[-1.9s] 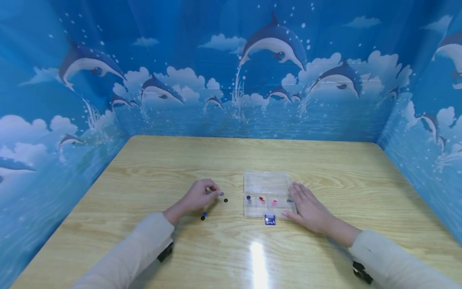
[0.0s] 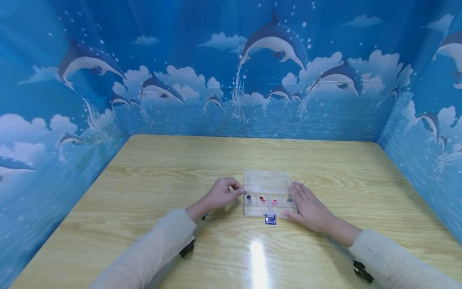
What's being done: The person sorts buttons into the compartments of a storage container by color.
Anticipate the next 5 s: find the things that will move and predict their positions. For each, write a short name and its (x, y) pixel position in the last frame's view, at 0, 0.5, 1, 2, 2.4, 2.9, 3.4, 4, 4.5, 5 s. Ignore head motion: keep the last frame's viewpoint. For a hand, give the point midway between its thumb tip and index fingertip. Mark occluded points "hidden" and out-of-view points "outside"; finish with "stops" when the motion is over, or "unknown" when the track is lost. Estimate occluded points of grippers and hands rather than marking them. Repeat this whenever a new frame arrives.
gray button: (245, 192) (252, 193) (260, 194) (274, 196) (280, 196) (286, 198) (288, 200) (286, 202) stops
left hand: (242, 192) (249, 193) (258, 195) (272, 197) (278, 197) (286, 198) (287, 200) (286, 198) (281, 197) (270, 195)

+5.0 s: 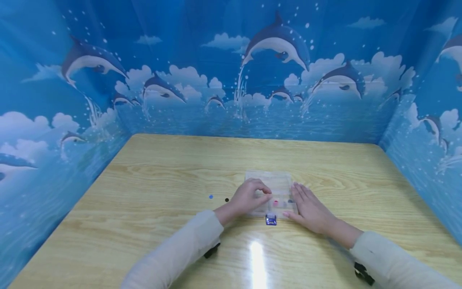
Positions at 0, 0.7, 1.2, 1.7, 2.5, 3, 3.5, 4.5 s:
left hand: (272, 196) (260, 194) (253, 193) (245, 193) (232, 194) (229, 198) (229, 200) (227, 201)

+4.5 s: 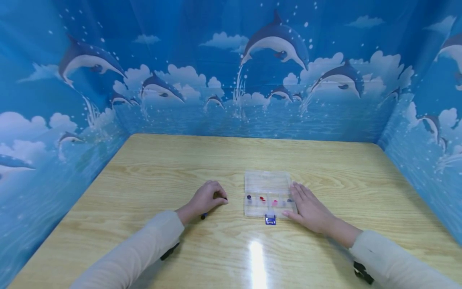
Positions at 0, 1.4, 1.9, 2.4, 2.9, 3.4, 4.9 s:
black button: (226, 199) (230, 197) (234, 197) (239, 198) (245, 199) (252, 202) (259, 209)
left hand: (226, 201) (229, 196) (232, 196) (237, 197) (243, 199) (250, 201) (254, 203)

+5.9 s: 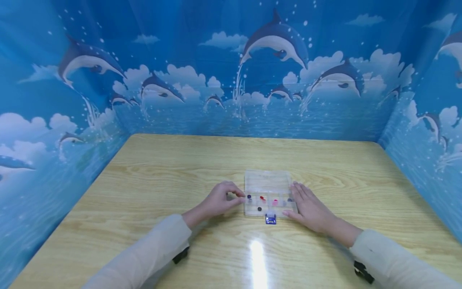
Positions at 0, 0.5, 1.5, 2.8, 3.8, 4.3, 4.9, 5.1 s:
left hand: (244, 199) (239, 201) (223, 204) (208, 215) (204, 217) stops

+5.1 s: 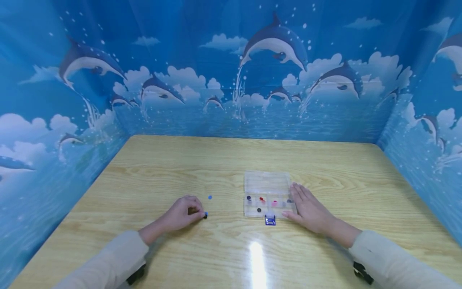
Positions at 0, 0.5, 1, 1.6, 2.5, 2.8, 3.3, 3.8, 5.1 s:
black button: (205, 217) (208, 215) (211, 212) (215, 210) (224, 209) (226, 208) (231, 207) (238, 205) (247, 207)
left hand: (203, 217) (205, 216) (208, 214) (213, 212) (221, 209) (224, 209) (228, 207) (235, 205) (245, 207)

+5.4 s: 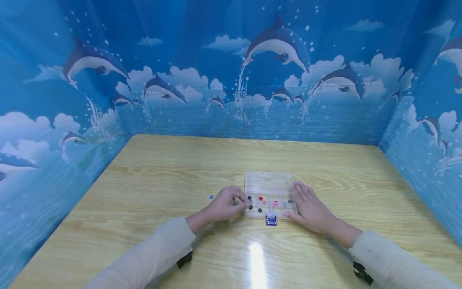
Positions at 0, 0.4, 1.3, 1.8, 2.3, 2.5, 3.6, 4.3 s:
left hand: (248, 207) (249, 207) (247, 206) (239, 204) (234, 200) (232, 201) (220, 208) (211, 211)

